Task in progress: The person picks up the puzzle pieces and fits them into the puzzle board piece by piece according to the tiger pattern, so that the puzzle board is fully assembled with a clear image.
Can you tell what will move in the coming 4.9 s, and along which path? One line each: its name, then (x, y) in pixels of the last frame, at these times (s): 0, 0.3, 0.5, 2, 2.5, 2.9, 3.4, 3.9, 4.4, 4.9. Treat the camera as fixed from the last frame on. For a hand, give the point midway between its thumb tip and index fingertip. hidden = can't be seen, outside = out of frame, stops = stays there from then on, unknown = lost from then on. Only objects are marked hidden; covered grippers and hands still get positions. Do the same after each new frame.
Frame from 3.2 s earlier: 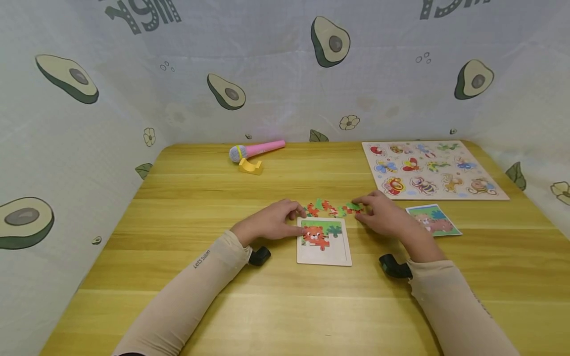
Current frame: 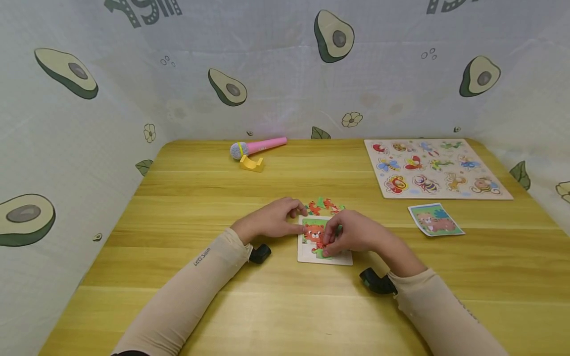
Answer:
right hand: (336, 251) (335, 251) (336, 252) (338, 253) (345, 237) (355, 209) (354, 211) (359, 212) (359, 212) (350, 213)

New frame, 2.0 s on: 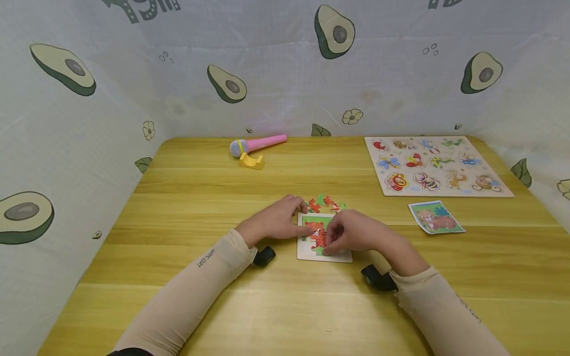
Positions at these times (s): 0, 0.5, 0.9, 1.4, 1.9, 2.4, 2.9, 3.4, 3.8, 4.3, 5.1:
green and orange tiger front paw puzzle piece: (338, 206) (338, 206) (338, 206) (339, 209) (343, 208) (343, 208) (341, 208) (326, 228) (317, 242) (311, 246) (308, 247)
right hand: (338, 251) (345, 236) (355, 207) (354, 209) (359, 210) (359, 210) (350, 211) (340, 226) (332, 240) (324, 247) (319, 247)

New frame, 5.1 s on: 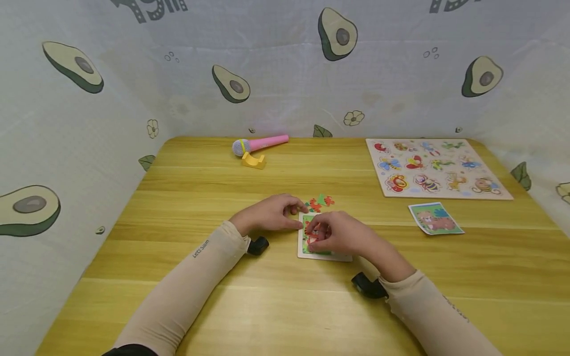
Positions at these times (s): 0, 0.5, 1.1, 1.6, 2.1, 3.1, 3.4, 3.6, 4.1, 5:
orange striped tiger back puzzle piece: (314, 205) (314, 205) (314, 205) (314, 205) (315, 205) (323, 202) (331, 212) (335, 224) (337, 237) (336, 238)
right hand: (320, 246) (320, 251) (324, 245) (341, 218) (325, 202) (334, 199) (345, 211) (349, 220) (353, 234) (350, 236)

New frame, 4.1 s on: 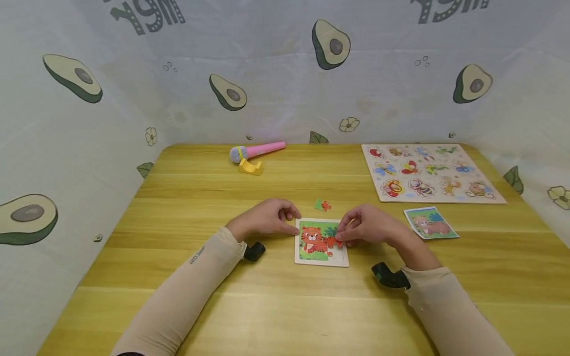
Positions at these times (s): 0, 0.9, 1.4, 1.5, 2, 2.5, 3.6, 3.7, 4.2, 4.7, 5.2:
green and orange tiger hind leg puzzle piece: (323, 206) (323, 206) (323, 206) (323, 206) (323, 206) (323, 206) (321, 206) (321, 205) (324, 201) (329, 200) (341, 208)
right hand: (348, 238) (346, 240) (345, 242) (345, 241) (345, 241) (345, 238) (331, 208) (331, 207) (332, 207) (337, 203) (352, 211)

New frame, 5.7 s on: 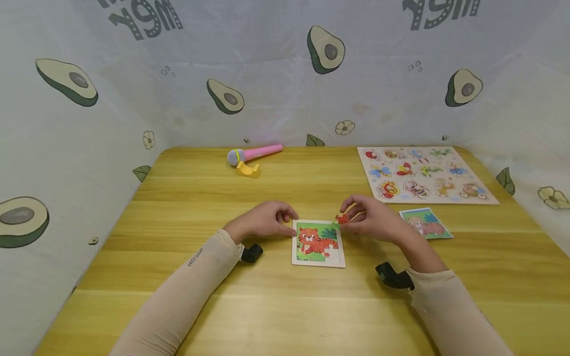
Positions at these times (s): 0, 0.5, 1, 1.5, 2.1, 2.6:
green and orange tiger hind leg puzzle piece: (342, 219) (336, 240) (335, 251) (332, 250) (330, 254) (331, 241)
right hand: (351, 222) (346, 241) (345, 247) (343, 250) (345, 255) (342, 242)

